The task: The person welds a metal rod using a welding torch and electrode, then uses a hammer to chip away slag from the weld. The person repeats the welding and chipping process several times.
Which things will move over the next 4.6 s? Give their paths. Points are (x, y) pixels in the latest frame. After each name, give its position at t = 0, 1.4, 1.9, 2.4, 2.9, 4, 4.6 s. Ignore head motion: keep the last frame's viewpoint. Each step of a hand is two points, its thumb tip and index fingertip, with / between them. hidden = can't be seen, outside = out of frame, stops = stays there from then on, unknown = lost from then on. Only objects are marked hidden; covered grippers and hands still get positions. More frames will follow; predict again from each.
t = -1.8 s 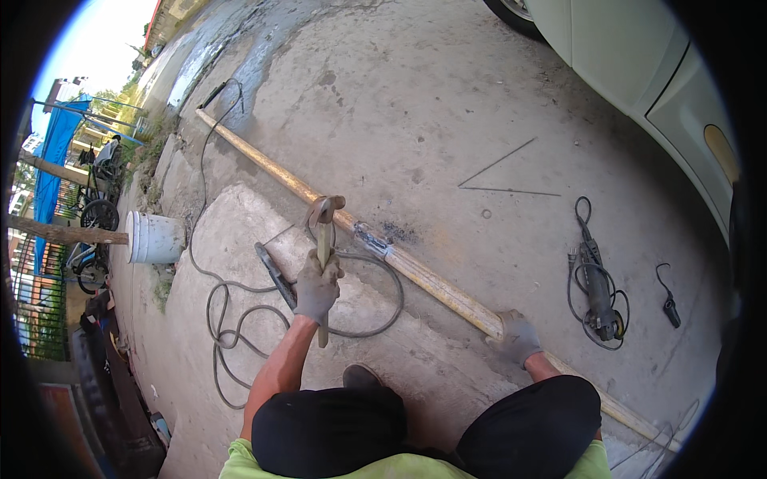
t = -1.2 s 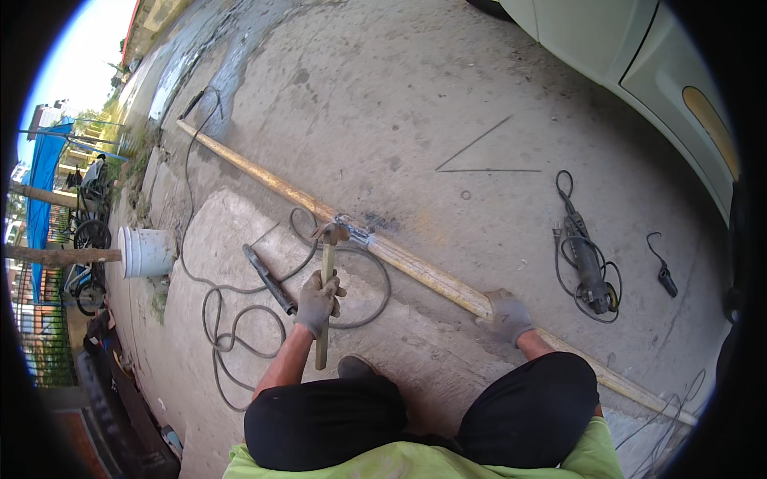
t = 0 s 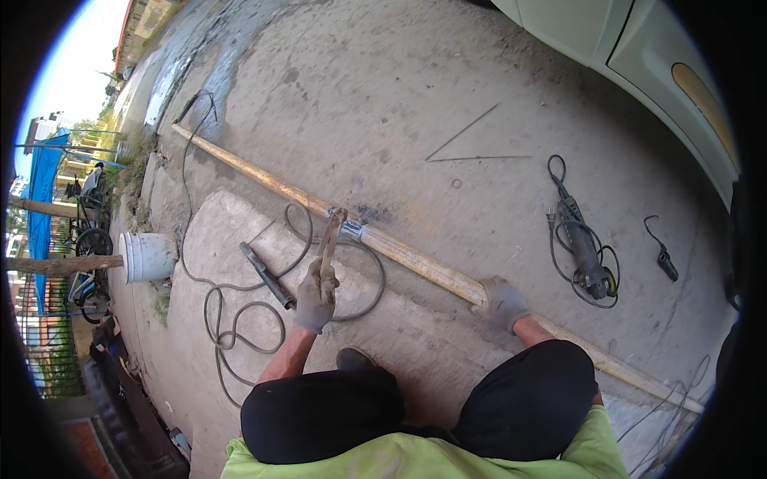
left hand: (331, 271)/(326, 261) (335, 259)/(332, 257) (330, 254)/(329, 258) (321, 248)/(326, 253) (322, 243)/(331, 246) (331, 250)/(332, 257) (321, 247)/(329, 246)

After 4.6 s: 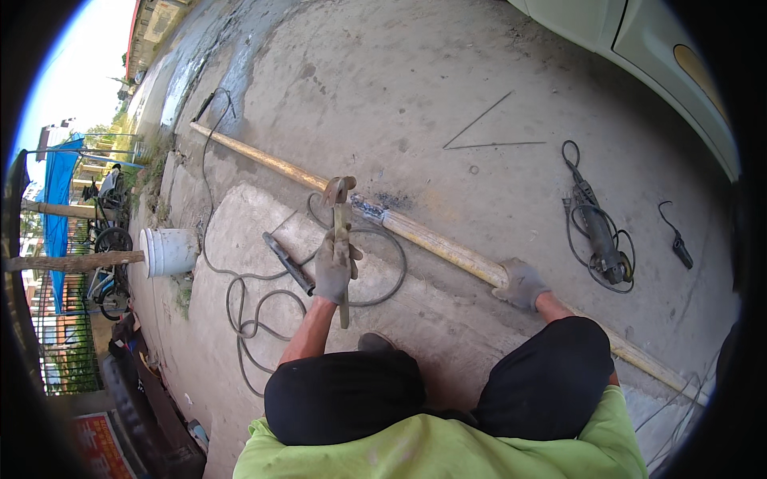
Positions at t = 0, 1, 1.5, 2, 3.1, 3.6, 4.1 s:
claw hammer with pale green handle: (340, 235) (356, 257) (352, 259) (337, 245) (328, 244) (329, 250) (329, 244)
left hand: (341, 233)/(349, 232) (357, 241)/(359, 245) (353, 247)/(360, 253) (331, 235)/(342, 239) (327, 232)/(336, 238) (325, 232)/(334, 241) (327, 226)/(337, 236)

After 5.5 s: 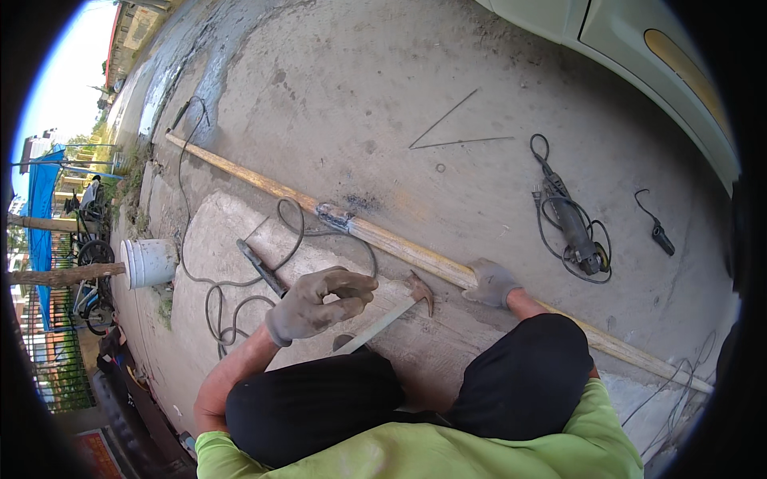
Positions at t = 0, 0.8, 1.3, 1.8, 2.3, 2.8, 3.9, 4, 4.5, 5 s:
claw hammer with pale green handle: (387, 319) (387, 319) (387, 319) (387, 319) (387, 319) (387, 319) (387, 319) (387, 319) (383, 320) (275, 205)
black welding electrode holder with cable: (262, 268) (262, 268) (262, 268) (262, 268) (262, 268) (262, 268) (240, 269) stops
left hand: (358, 314)/(368, 295) outside (207, 326)/(192, 290) (480, 382)/(503, 321) (402, 261)/(398, 230) (426, 263)/(416, 258) (278, 365)/(274, 363) (309, 338)/(303, 341) (389, 335)/(380, 323) (299, 243)/(293, 235)
right hand: (466, 294)/(465, 270) (468, 294)/(467, 269) (474, 295)/(475, 268) (471, 294)/(472, 268) (471, 294)/(471, 267) (474, 295)/(475, 268) (480, 308)/(483, 281) (486, 306)/(488, 280) stops

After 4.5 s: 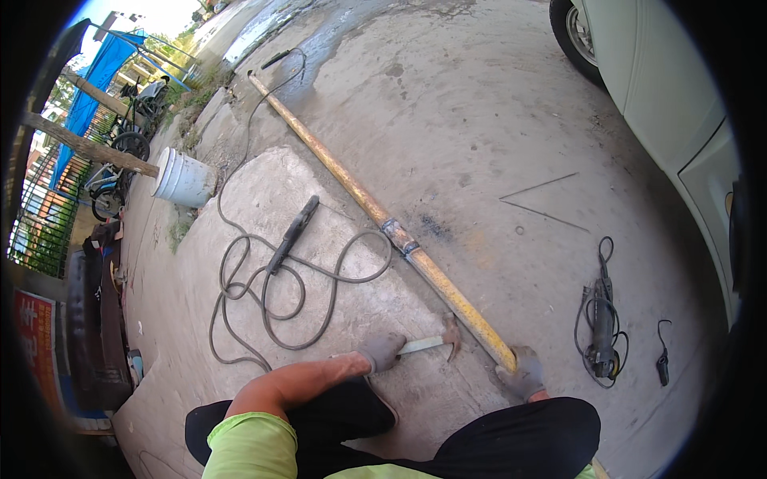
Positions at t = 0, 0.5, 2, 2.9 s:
claw hammer with pale green handle: (407, 347) (407, 198) (385, 215) (369, 202)
left hand: (402, 362)/(398, 347) (379, 245)/(373, 233) (370, 242)/(366, 242) (358, 231)/(358, 236)

